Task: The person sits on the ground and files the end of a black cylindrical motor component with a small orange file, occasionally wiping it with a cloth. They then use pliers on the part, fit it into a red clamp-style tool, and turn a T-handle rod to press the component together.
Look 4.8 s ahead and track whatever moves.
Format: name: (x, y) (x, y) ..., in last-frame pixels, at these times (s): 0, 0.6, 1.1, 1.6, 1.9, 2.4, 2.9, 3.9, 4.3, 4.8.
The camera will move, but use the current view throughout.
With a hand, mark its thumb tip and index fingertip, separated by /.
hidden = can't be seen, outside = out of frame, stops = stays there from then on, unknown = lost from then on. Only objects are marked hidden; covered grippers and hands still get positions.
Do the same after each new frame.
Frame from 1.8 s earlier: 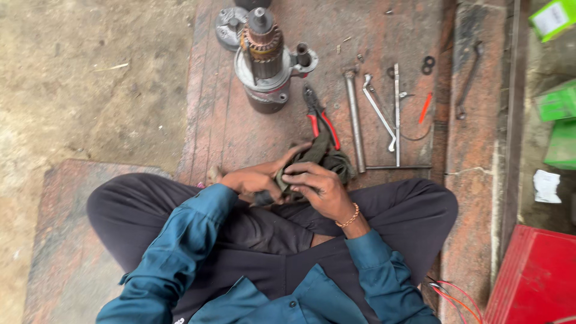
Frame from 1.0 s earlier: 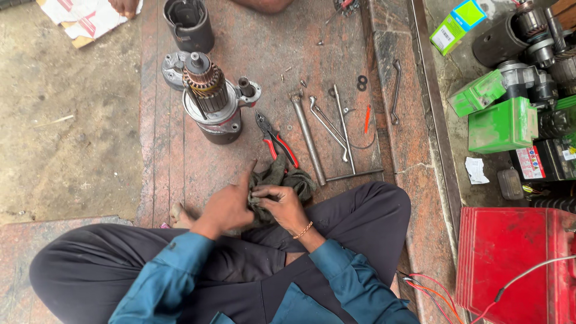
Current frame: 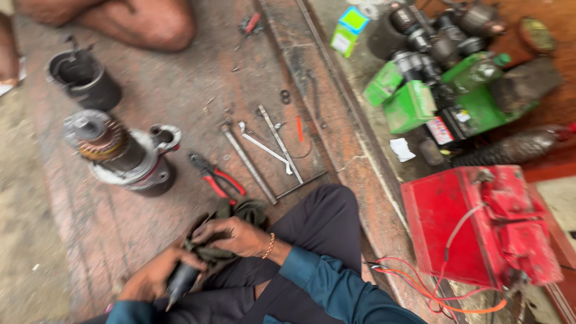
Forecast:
black cylindrical solenoid: (183, 279) hidden hidden (193, 266) (183, 270) (191, 237) (197, 223) (189, 225) (231, 235) (238, 262)
dark green cloth: (225, 232) (231, 227) (239, 226) (237, 227) (232, 228) (252, 231) (237, 231) (274, 111) stops
left hand: (200, 264)/(204, 236) (205, 252)/(188, 205) (213, 259)/(206, 204) (207, 264)/(209, 212) (202, 263)/(209, 218) (200, 246)/(171, 192) (220, 233)/(188, 185) (204, 235)/(190, 183) (250, 255)/(211, 188) (264, 266)/(221, 203)
right hand: (213, 250)/(199, 242) (205, 240)/(200, 233) (212, 236)/(203, 221) (207, 249)/(200, 240) (210, 248)/(194, 238) (274, 194)/(256, 196) (240, 261)/(226, 229) (266, 159)/(264, 155) (253, 239)/(232, 218) (253, 236)/(239, 224)

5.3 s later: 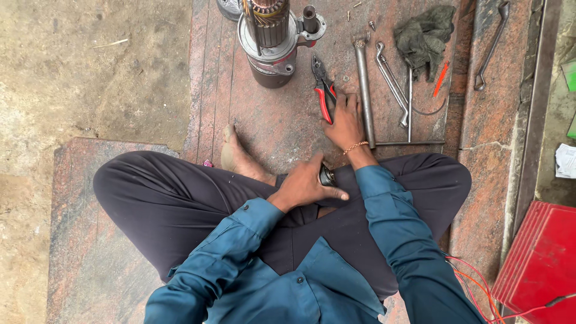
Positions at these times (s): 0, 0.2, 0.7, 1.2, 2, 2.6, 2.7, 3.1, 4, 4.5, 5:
black cylindrical solenoid: (325, 176) (326, 179) (286, 167) (300, 197) (302, 213) (304, 214) (305, 212) (307, 209) (309, 211) (309, 211) (314, 206)
red-handled pliers: (324, 88) (332, 96) (347, 208) (322, 248) (327, 249) (327, 255) (325, 254) (330, 250) (330, 252) (330, 254) (345, 241)
left hand: (344, 198)/(326, 161) (341, 200)/(327, 173) (299, 187)/(291, 154) (295, 209)/(299, 178) (295, 223)/(306, 196) (295, 225)/(308, 198) (295, 224)/(308, 197) (295, 221)/(307, 197) (297, 219)/(307, 199) (299, 220)/(308, 200) (302, 217)/(310, 198)
right hand: (318, 119)/(338, 87) (337, 103)/(333, 93) (350, 246)/(334, 215) (366, 297)/(337, 275) (386, 284)/(353, 281) (375, 294)/(351, 283) (371, 295)/(347, 282) (371, 299)/(349, 272) (370, 299)/(350, 279) (365, 298)/(354, 284) (375, 272)/(372, 243)

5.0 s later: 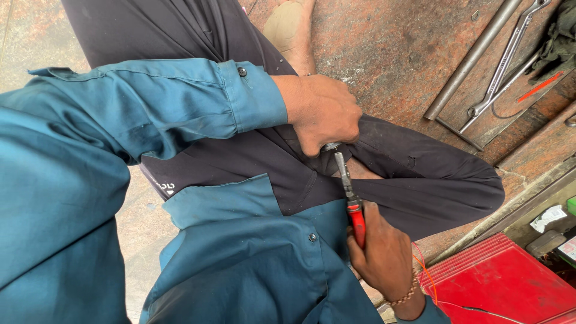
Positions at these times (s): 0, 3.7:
right hand: (349, 230)/(361, 206) (359, 249)/(324, 212)

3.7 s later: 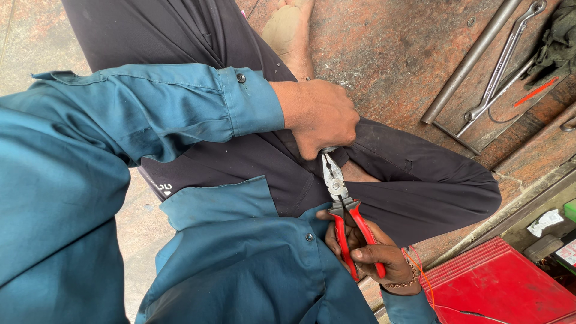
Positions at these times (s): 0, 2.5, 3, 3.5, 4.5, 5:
black cylindrical solenoid: hidden hidden hidden (323, 151) (325, 149) (342, 87)
red-handled pliers: (345, 209) (346, 207) (348, 207) (347, 205) (339, 209) (423, 100)
right hand: (356, 253)/(321, 215) (357, 249)/(321, 209) (368, 250)/(320, 211) (375, 245)/(318, 210) (347, 253)/(314, 209) (396, 135)/(421, 104)

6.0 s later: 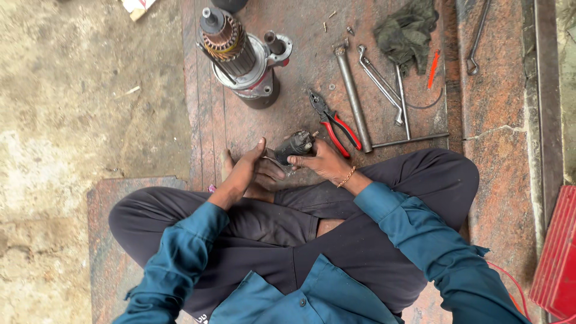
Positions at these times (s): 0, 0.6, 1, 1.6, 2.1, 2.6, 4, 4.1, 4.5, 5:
black cylindrical solenoid: (293, 148) (315, 143) (319, 144) (329, 124) (341, 121) (377, 104) (357, 71) (363, 75) (331, 161) (321, 187)
starter motor housing with armature: (243, 61) (244, 58) (247, 58) (262, 87) (271, 112) (276, 111) (263, 116) stops
left hand: (259, 139)/(276, 157) (255, 81)/(214, 45) (262, 80)/(226, 42) (266, 108)/(249, 70) (277, 136)/(263, 94) (284, 140)/(267, 88) (338, 156)/(309, 100) (335, 154)/(308, 101) (341, 193)/(320, 133) (342, 206)/(332, 173)
right hand: (290, 161)/(286, 146) (317, 121)/(307, 140) (319, 123)/(312, 139) (337, 111)/(317, 117) (353, 108)/(338, 102) (394, 96)/(377, 87) (374, 62)/(371, 57) (386, 62)/(376, 61) (361, 136)/(339, 132) (440, 71)/(451, 65)

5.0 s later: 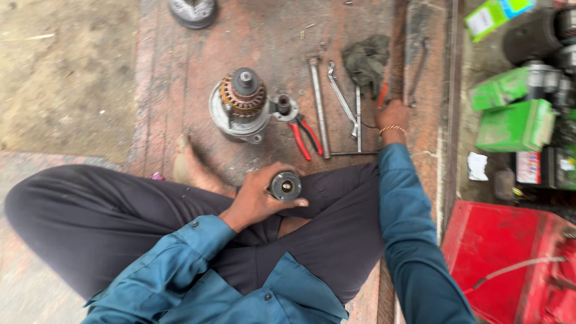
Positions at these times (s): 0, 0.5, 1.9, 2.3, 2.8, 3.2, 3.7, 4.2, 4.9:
black cylindrical solenoid: (285, 186) (289, 202) (292, 207) (294, 206) (293, 205) (292, 204) (285, 185) stops
small orange file: (383, 95) (383, 95) (383, 95) (383, 95) (383, 95) (383, 116) (307, 162) (310, 161) (305, 168)
left hand: (304, 205)/(297, 173) (306, 224)/(301, 189) (296, 223)/(293, 192) (298, 223)/(295, 192) (297, 222)/(295, 190) (299, 220)/(293, 190) (301, 200)/(286, 176) stops
right hand: (378, 101)/(386, 99) (370, 100)/(386, 106) (380, 114)/(385, 83) (376, 117)/(383, 87) (378, 115)/(384, 85) (384, 106)/(388, 103) (335, 149)/(336, 144) (328, 155)/(329, 149) (326, 178)/(331, 175)

